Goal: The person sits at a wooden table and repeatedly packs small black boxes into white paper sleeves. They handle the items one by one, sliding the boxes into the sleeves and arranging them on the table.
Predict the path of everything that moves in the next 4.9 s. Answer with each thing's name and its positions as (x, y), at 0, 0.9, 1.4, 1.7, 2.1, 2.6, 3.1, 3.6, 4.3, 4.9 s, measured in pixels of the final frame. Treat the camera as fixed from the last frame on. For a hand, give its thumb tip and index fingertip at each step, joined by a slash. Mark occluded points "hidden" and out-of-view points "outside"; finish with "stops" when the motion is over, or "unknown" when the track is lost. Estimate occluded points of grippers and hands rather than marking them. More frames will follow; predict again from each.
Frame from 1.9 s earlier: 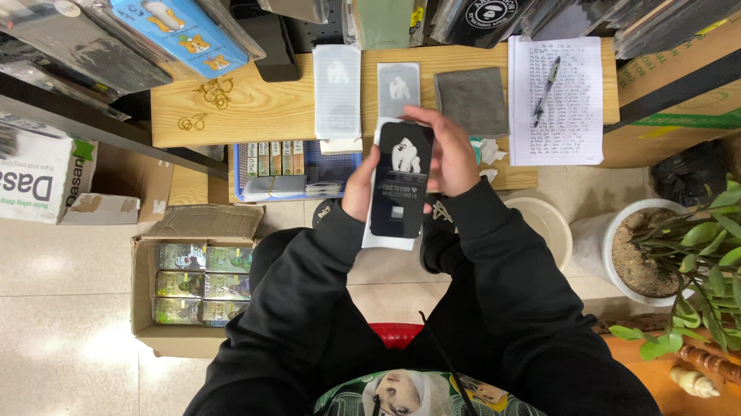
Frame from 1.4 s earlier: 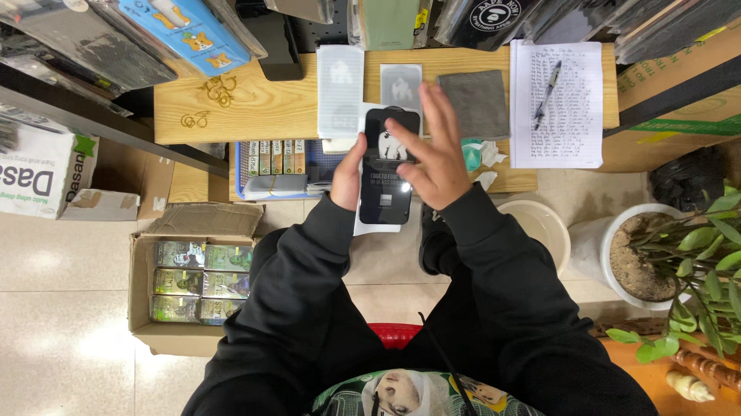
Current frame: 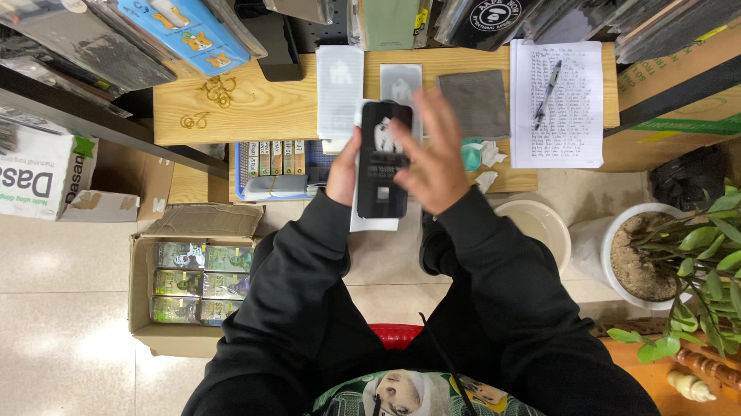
black screen protector with gorilla print: (383, 159) (395, 179) (372, 149) (349, 137) (373, 144) (393, 162) (396, 155) (423, 151) (417, 162) (436, 151)
white paper sleeve: (368, 223) (368, 231) (369, 214) (354, 205) (374, 213) (374, 227) (383, 143) (381, 154) (377, 148) (396, 141)
left hand: (358, 127)/(397, 131) (385, 142)/(416, 157) (346, 114)/(388, 119) (317, 116)/(371, 116) (345, 117)/(396, 117) (367, 139)/(415, 159) (401, 147)/(385, 114) (388, 146)/(392, 124) (385, 131)/(380, 135) (307, 66)/(264, 66)
right hand: (400, 181)/(387, 128) (408, 168)/(391, 123) (379, 201)/(366, 148) (351, 230)/(333, 187) (373, 199)/(360, 151) (420, 150)/(411, 104) (395, 149)/(407, 108) (457, 116)/(399, 118) (438, 135)/(405, 128) (456, 119)/(419, 111)

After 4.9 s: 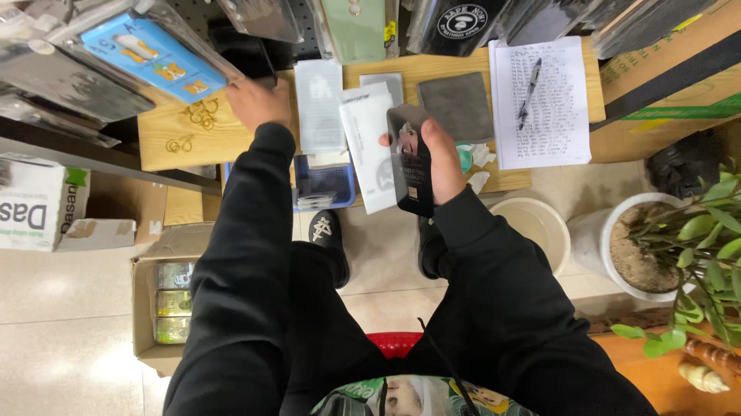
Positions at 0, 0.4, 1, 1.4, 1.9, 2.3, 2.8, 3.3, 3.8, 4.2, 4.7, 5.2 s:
black screen protector with gorilla print: (411, 159) (408, 165) (412, 162) (401, 161) (396, 157) (387, 148) (347, 152) (338, 143) (380, 176) (346, 147) (344, 142) (382, 174)
white paper sleeve: (370, 153) (363, 156) (369, 154) (358, 154) (366, 150) (378, 150) (352, 225) (336, 216) (353, 168) (351, 216) (339, 219) (359, 154)
black smartphone: (250, 60) (237, 100) (217, 105) (215, 120) stops
left hand: (284, 79)/(240, 82) (260, 132)/(217, 116) (252, 108)/(200, 125) (360, 130)/(357, 122) (381, 159)/(383, 141) (404, 178)/(378, 133) (309, 154)/(384, 152) (305, 138)/(357, 138) (356, 164)/(406, 177) (319, 140)/(361, 138) (320, 136)/(357, 143) (365, 167)/(396, 181)
right hand: (427, 127)/(393, 120) (421, 129)/(391, 121) (423, 125)/(400, 130) (425, 118)/(378, 130) (417, 136)/(406, 106) (396, 145)/(404, 107) (405, 169)/(390, 124) (353, 249)/(325, 209) (412, 165)/(392, 119) (362, 243)/(334, 190) (352, 247)/(322, 208) (388, 190)/(368, 140)

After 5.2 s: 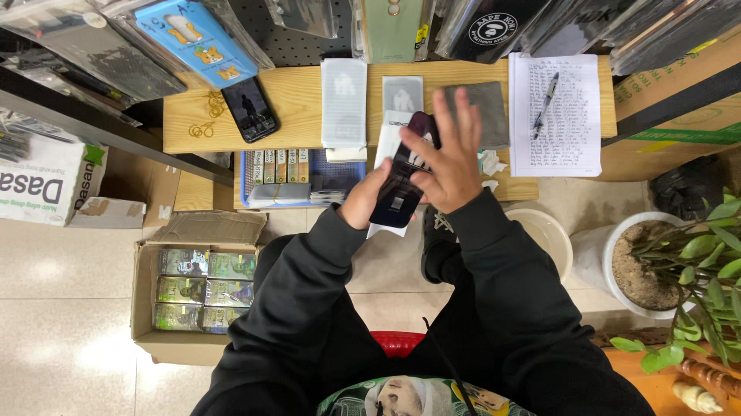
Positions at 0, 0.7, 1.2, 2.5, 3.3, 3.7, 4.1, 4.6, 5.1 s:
black screen protector with gorilla print: (405, 171) (403, 163) (421, 168) (430, 165) (434, 169) (450, 153) (469, 133) (460, 133) (451, 140)
white paper sleeve: (386, 150) (375, 146) (413, 148) (387, 148) (396, 180) (394, 186) (389, 166) (390, 171) (397, 175)
left hand: (391, 163)/(418, 179) (382, 163)/(420, 174) (409, 173)/(413, 139) (403, 157)/(408, 136) (401, 172)/(403, 164) (394, 164)/(397, 163) (399, 167)/(399, 168) (400, 170)/(400, 169) (405, 173)/(405, 173)
right hand: (415, 185)/(399, 136) (436, 158)/(442, 103) (431, 146)/(449, 102) (472, 129)/(408, 125) (450, 162)/(446, 103) (476, 142)/(470, 94) (524, 114)/(509, 89) (503, 114)/(496, 105) (493, 115)/(500, 103)

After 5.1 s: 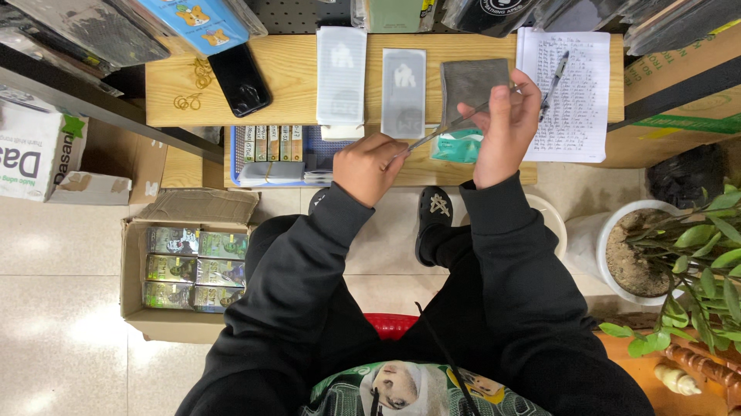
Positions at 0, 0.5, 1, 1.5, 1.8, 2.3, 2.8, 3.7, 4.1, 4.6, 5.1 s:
black screen protector with gorilla print: (456, 120) (427, 124) (406, 121) (392, 127) hidden hidden hidden hidden hidden hidden hidden
white paper sleeve: (397, 156) (407, 174) (398, 185) (392, 184) (387, 184) (389, 174) (354, 136) (422, 132) (432, 142) (398, 124) (337, 89)
left hand: (406, 154)/(406, 154) (415, 157)/(377, 170) (406, 147)/(399, 150) (395, 143)/(391, 144) (398, 144)/(395, 143) (413, 163)/(407, 149) (352, 102)/(353, 113) (409, 145)/(401, 156) (415, 157)/(400, 169) (379, 123)/(394, 130) (318, 97)/(307, 87)
right hand: (503, 94)/(510, 81) (443, 134)/(454, 81) (414, 160)/(425, 102) (399, 177)/(403, 130) (403, 172)/(405, 136) (405, 156)/(404, 131) (367, 201)/(373, 215) (419, 129)/(411, 136) (463, 104)/(451, 106) (414, 133)/(411, 141) (389, 155)/(392, 163)

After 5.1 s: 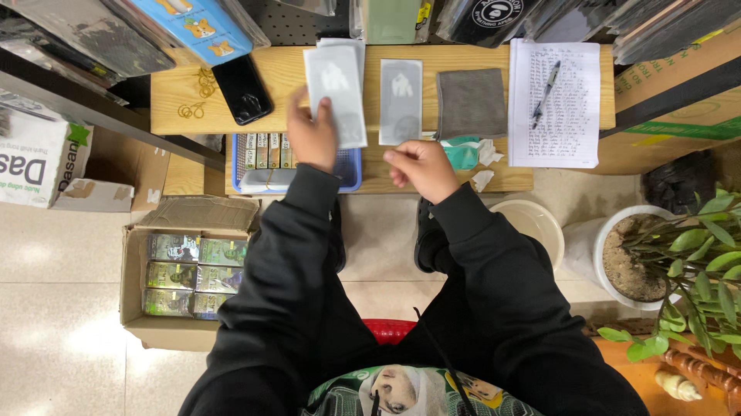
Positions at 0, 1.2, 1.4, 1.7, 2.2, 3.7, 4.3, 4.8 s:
black screen protector with gorilla print: hidden hidden hidden hidden hidden (357, 91) (369, 92) (450, 158)
white paper sleeve: (336, 97) (338, 73) (339, 72) (336, 72) (331, 81) stops
white paper sleeve: (401, 102) (400, 98) (404, 99) (405, 100) (385, 147) (324, 170) (338, 177) (430, 219)
black screen protector with gorilla print: hidden hidden hidden hidden hidden (357, 91) (369, 92) (450, 158)
left hand: (318, 106)/(307, 96) (364, 114)/(333, 88) (365, 116)/(335, 89) (367, 107)/(337, 82) (361, 178)/(361, 165) (320, 132)/(398, 140) (334, 134)/(405, 147) (411, 188)/(466, 220)
right hand: (387, 161)/(390, 169) (408, 139)/(424, 140) (408, 138)/(424, 143) (416, 136)/(418, 145) (418, 182)/(417, 185) (375, 214)/(377, 209) (415, 175)/(408, 172) (497, 168)/(434, 126)

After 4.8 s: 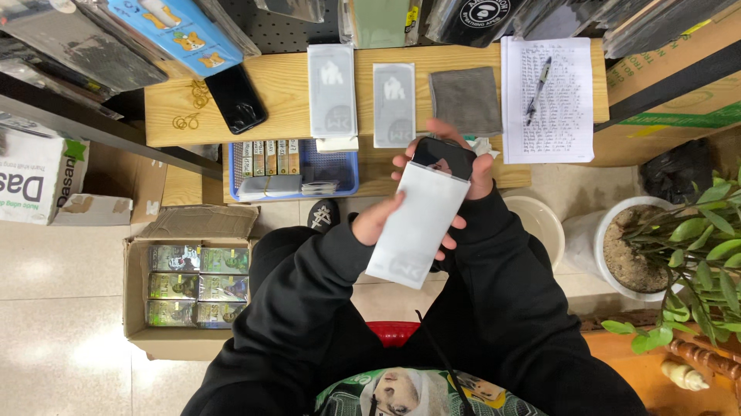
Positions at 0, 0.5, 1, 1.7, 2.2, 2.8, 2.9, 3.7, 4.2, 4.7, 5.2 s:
black screen protector with gorilla print: (443, 158) (456, 153) (473, 150) (399, 190) (389, 184) (343, 153) (342, 153) (392, 189) (355, 158) (384, 184) (387, 187)
white paper sleeve: (417, 224) (421, 233) (418, 230) (388, 254) (375, 246) (327, 220) (326, 220) (366, 248) (340, 232) (367, 245) (367, 248)
black screen protector with gorilla print: (443, 158) (456, 153) (473, 150) (399, 190) (389, 184) (343, 153) (342, 153) (392, 189) (355, 158) (384, 184) (387, 187)
left hand: (406, 189)/(462, 219) (423, 229)/(464, 221) (411, 199)/(463, 221) (366, 160)/(432, 177) (360, 157)/(397, 153) (304, 135)/(360, 129) (304, 136)/(359, 128) (369, 162)/(416, 174) (318, 137)/(377, 139) (361, 156)/(397, 156) (369, 164)/(409, 166)
right hand: (490, 166)/(426, 126) (507, 139)/(442, 114) (546, 111)/(498, 95) (463, 135)/(431, 114) (408, 192)/(390, 139) (357, 265)/(329, 226) (358, 271)/(328, 231) (427, 177)/(416, 125) (357, 271)/(330, 230) (395, 211)/(369, 165) (411, 194)/(403, 135)

